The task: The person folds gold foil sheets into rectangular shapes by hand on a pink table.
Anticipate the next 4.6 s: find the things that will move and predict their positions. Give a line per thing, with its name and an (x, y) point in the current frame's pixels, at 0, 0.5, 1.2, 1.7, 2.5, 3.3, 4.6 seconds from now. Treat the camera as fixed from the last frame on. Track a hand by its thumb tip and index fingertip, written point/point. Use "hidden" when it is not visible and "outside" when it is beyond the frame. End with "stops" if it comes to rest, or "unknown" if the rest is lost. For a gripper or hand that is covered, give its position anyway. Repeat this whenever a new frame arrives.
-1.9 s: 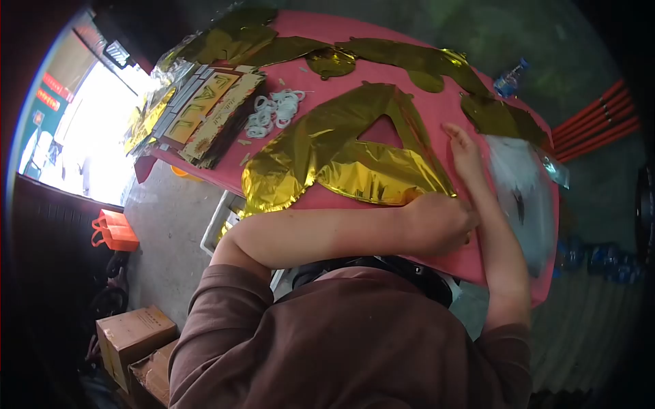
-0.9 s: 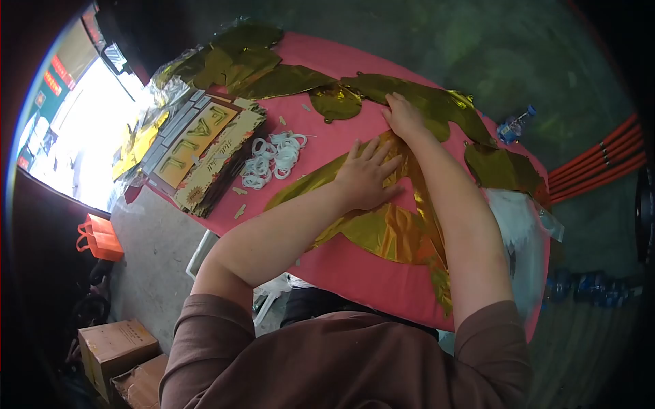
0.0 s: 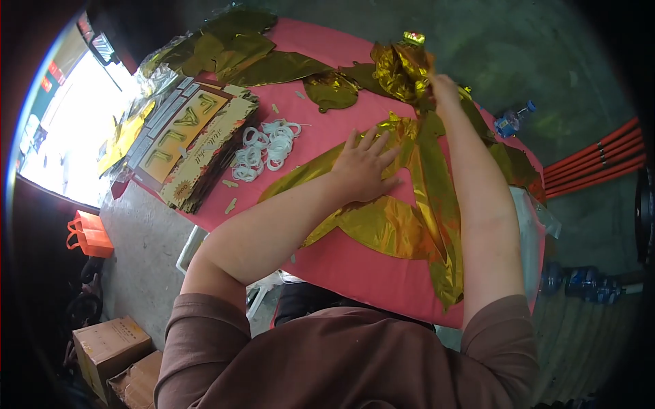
gold foil letter F balloon: (411, 80) (465, 76) (566, 69) (511, 124) (421, 218) (396, 204) (396, 204)
left hand: (399, 180)/(396, 146) (399, 180)/(397, 146) (396, 179)/(395, 144) (398, 171)/(398, 136) (370, 188)/(379, 158) (356, 182)/(364, 155) (355, 185)/(363, 156)
right hand: (426, 71)/(426, 78) (487, 56)/(485, 58) unknown

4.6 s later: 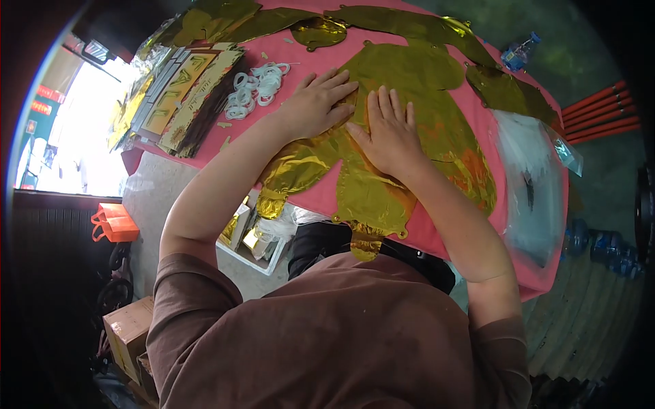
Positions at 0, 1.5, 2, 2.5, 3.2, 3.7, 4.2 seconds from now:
gold foil letter L balloon: (510, 95) (510, 95) (524, 92) stops
left hand: (348, 111)/(353, 82) (370, 88)/(376, 71) unknown

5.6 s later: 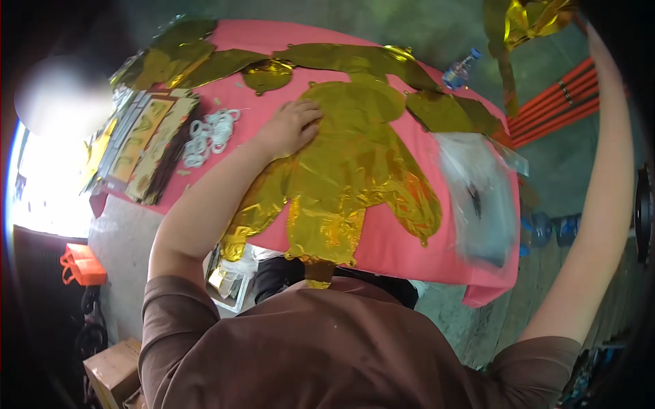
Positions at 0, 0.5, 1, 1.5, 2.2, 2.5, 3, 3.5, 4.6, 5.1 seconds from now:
gold foil letter L balloon: (522, 26) (350, 144) (348, 156) (342, 164) stops
left hand: (313, 128)/(318, 112) (313, 127)/(318, 112) (312, 126)/(318, 112) (310, 126)/(315, 115) (308, 125)/(314, 113) (309, 120)/(316, 105) (309, 122)/(313, 105) (305, 117)/(308, 100) (344, 118)/(350, 110) (360, 120)/(365, 108)

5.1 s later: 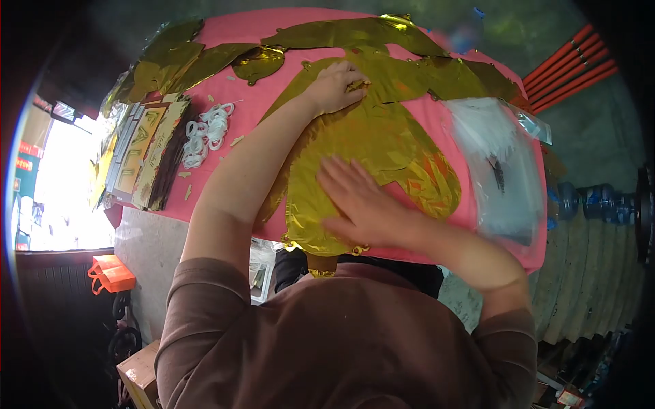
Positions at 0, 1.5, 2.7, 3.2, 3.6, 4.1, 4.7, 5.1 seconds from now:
gold foil letter A balloon: (414, 169) (403, 155) (301, 157) (306, 162) stops
gold foil letter L balloon: (348, 138) (343, 149) (335, 190) (330, 220) stops
left hand: (361, 94)/(365, 81) (360, 95)/(364, 80) (353, 90)/(347, 90) (355, 65)/(365, 52) (346, 60)/(350, 56) (367, 77)/(369, 64) (359, 77)/(359, 66) (322, 127)/(322, 108)
right hand: (327, 217)/(322, 173) (368, 109)/(356, 86) (343, 139)/(357, 105) unknown

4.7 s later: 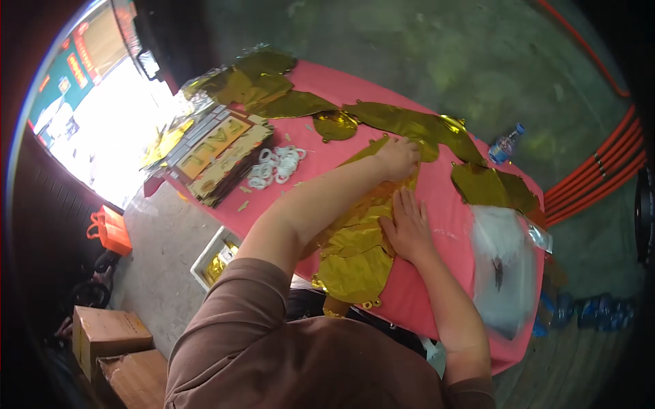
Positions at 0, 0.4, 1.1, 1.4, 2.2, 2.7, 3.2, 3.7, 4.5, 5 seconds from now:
left hand: (411, 168)/(413, 158) (372, 200)/(376, 185) (365, 201)/(372, 184) (384, 185)/(388, 172) (417, 173)/(418, 159) (418, 169)/(419, 155) (394, 186)/(399, 171) (384, 189)/(392, 173) unknown

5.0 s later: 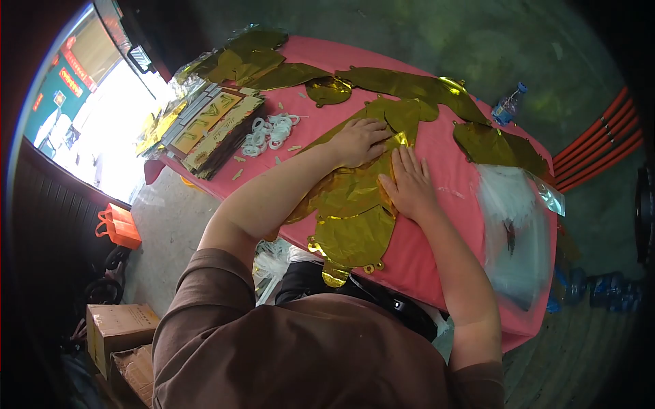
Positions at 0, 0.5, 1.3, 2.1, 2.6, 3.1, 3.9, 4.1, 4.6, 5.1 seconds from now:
gold foil letter A balloon: (345, 189) (345, 189) (345, 189) (345, 189) (345, 189) (345, 189) (327, 178) (329, 177) (353, 215) (360, 197)

